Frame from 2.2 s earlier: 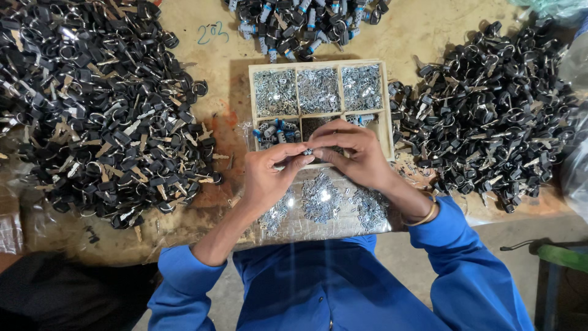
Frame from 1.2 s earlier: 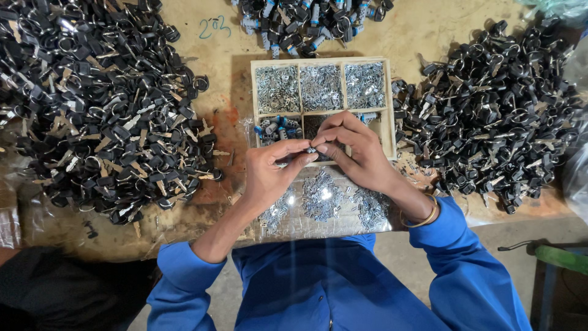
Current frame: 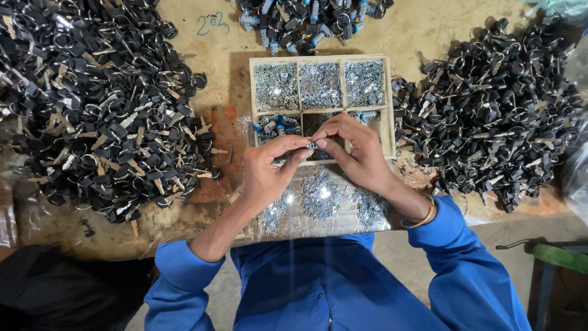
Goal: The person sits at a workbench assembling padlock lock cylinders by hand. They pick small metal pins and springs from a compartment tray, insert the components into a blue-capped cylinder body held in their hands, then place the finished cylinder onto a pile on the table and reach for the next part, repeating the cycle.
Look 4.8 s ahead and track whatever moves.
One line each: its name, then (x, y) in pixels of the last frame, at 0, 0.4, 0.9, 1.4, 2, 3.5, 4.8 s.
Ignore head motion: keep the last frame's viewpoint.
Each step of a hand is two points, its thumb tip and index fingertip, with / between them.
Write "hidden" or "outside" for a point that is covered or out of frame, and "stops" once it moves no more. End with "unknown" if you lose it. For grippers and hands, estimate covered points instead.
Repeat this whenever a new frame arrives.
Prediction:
blue-capped lock cylinder: (312, 146) (312, 146) (314, 145) (317, 144) (314, 142) (311, 244) (307, 236)
left hand: (306, 151)/(307, 140) (307, 152)/(307, 141) (307, 153)/(309, 142) (305, 152)/(307, 143) (304, 150)/(306, 140) (308, 251)/(304, 238) (304, 245)/(301, 236)
right hand: (320, 144)/(318, 135) (321, 145)/(318, 138) (322, 145)/(320, 137) (328, 139)/(327, 133) (332, 147)/(313, 133) (342, 226)/(353, 195) (342, 229)/(351, 204)

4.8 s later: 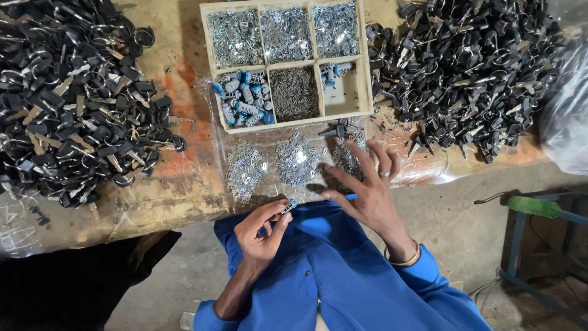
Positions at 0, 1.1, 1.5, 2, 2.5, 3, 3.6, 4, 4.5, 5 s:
blue-capped lock cylinder: (288, 206) (295, 200) (298, 200) (268, 201) (274, 203) (296, 200) stops
left hand: (287, 216)/(283, 206) (293, 211)/(286, 201) (295, 210)/(291, 200) (265, 212)/(260, 205) (273, 213)/(266, 204) (294, 211)/(289, 199) (296, 212)/(290, 204) (294, 213)/(289, 203) stops
right hand: (323, 197)/(331, 169) (321, 204)/(319, 198) (309, 203)/(322, 181) (279, 193)/(274, 169) (301, 218)/(292, 211) (305, 205)/(308, 198) (328, 177)/(332, 154) (323, 185)/(327, 162) (325, 202)/(327, 193) (308, 207)/(312, 200)

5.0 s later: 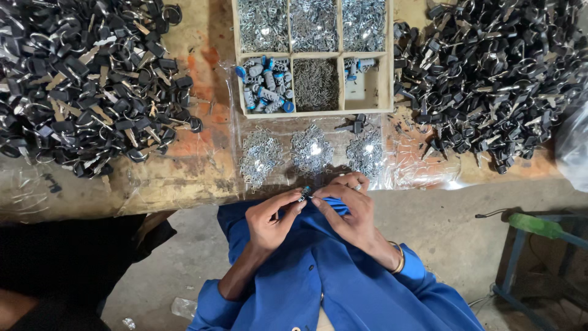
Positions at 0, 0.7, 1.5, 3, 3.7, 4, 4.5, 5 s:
black-headed keys on a ring: (355, 124) (355, 124) (355, 124) (355, 124) (355, 124) (355, 124) (355, 124) (338, 154)
right hand: (315, 200)/(319, 194) (336, 196)/(344, 176) (311, 205)/(315, 198) (314, 210)/(313, 200) (322, 202)/(323, 197) (314, 200)/(313, 193) (309, 209)/(312, 190) (349, 132)/(357, 122)

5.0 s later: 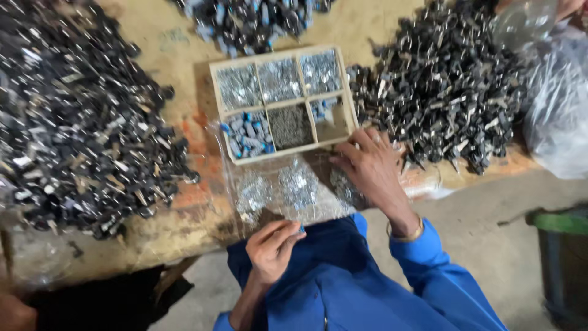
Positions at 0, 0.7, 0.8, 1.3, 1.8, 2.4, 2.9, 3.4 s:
blue-capped lock cylinder: (300, 230) (295, 224) (293, 225) outside hidden hidden hidden hidden
black-headed keys on a ring: (328, 181) (315, 220) (314, 219) outside hidden hidden hidden hidden
black-headed keys on a ring: hidden hidden hidden hidden hidden (398, 134) (371, 159) hidden
blue-capped lock cylinder: (328, 103) (328, 103) (328, 103) (328, 103) (328, 103) (328, 103) (315, 108) (303, 113)
left hand: (298, 230)/(296, 222) (295, 225)/(293, 219) (294, 227)/(290, 219) (305, 220)/(296, 213) (296, 227)/(291, 217) (318, 128)/(318, 116) (331, 109)/(332, 103) (304, 123)/(306, 110)
right hand: (333, 161)/(338, 151) (307, 224)/(306, 217) (302, 227)/(301, 218) outside (370, 114)/(370, 99) (399, 123)/(402, 123) (352, 157)/(362, 156) (330, 154)/(335, 145)

